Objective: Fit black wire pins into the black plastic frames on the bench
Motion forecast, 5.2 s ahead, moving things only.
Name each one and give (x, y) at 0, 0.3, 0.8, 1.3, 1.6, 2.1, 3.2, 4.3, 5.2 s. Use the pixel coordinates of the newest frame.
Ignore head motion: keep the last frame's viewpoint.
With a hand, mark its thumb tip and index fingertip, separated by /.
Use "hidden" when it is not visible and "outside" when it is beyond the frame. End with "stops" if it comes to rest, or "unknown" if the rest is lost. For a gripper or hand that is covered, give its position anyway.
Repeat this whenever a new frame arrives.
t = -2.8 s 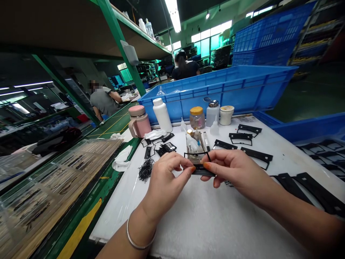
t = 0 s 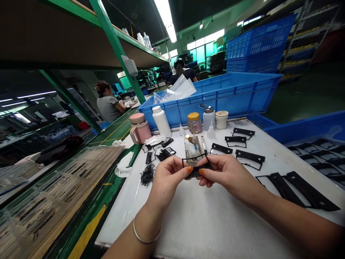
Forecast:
black plastic frame: (196, 165) (196, 166) (199, 165) (198, 165) (198, 165) (194, 162) (205, 209) (203, 212) (203, 212)
black plastic frame: hidden hidden hidden hidden hidden hidden (167, 170) (168, 168) (172, 154)
left hand: (193, 168)/(187, 171) (193, 168)/(188, 170) (193, 167)/(189, 167) (191, 167)/(188, 167) (190, 166)/(187, 166) (186, 164)/(183, 164) (200, 203)/(198, 202) (164, 175)/(165, 173) (165, 163)/(167, 163)
right hand: (198, 170)/(195, 170) (198, 170)/(197, 170) (201, 170)/(198, 170) (198, 165)/(199, 170) (198, 164)/(197, 168) (202, 160)/(194, 159) (220, 138)/(217, 142) (211, 157)/(208, 161) (205, 163)/(201, 172)

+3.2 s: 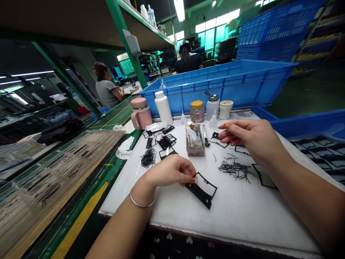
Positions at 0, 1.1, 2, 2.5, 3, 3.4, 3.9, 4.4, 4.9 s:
black plastic frame: (168, 153) (169, 152) (175, 134) (236, 111) (285, 92) (304, 82) (282, 92) (274, 95) (207, 147)
left hand: (197, 183)/(196, 182) (163, 159)/(165, 157) (167, 144)/(169, 144) (207, 162)/(211, 164) (214, 163)/(215, 167) (211, 160)/(215, 165) (213, 161)/(214, 165) (214, 160)/(217, 162) (187, 145)/(191, 142)
right hand: (223, 124)/(220, 128) (212, 142)/(209, 145) (207, 146)/(201, 155) (241, 113)/(237, 115) (290, 94)/(285, 96) (313, 85)/(308, 89) (289, 94)/(290, 95) (281, 98)/(280, 98) (211, 143)/(208, 151)

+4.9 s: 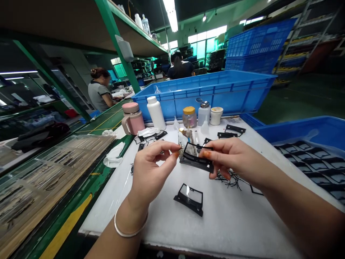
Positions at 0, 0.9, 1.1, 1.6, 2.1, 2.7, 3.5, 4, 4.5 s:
black plastic frame: (197, 157) (193, 164) (194, 164) (194, 164) (194, 164) (191, 160) (187, 159) (194, 157) (190, 157)
left hand: (178, 154)/(182, 150) (194, 167)/(197, 169) (193, 167)/(196, 168) (191, 166)/(195, 168) (192, 166)/(194, 168) (185, 156)/(184, 148) (190, 159)/(181, 141) unknown
right hand: (201, 152)/(199, 159) (192, 159)/(188, 167) (192, 160)/(186, 166) (193, 161)/(185, 165) (194, 165)/(185, 164) (198, 165)/(187, 157) (197, 165)/(186, 159) (202, 166)/(196, 159) (199, 164)/(195, 166)

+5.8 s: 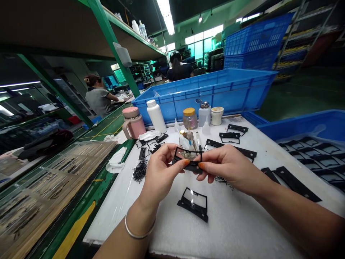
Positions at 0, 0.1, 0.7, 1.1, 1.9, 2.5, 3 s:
right hand: (199, 165)/(187, 165) (199, 165)/(187, 165) (198, 165)/(186, 164) (198, 166)/(187, 167) (196, 166)/(191, 171) (196, 165)/(191, 169) (197, 172)/(184, 162)

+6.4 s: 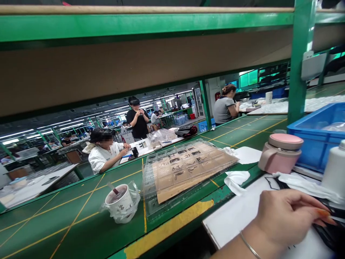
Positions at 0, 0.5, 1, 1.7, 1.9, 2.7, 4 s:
left hand: (329, 216)/(335, 209) outside outside outside outside outside unknown

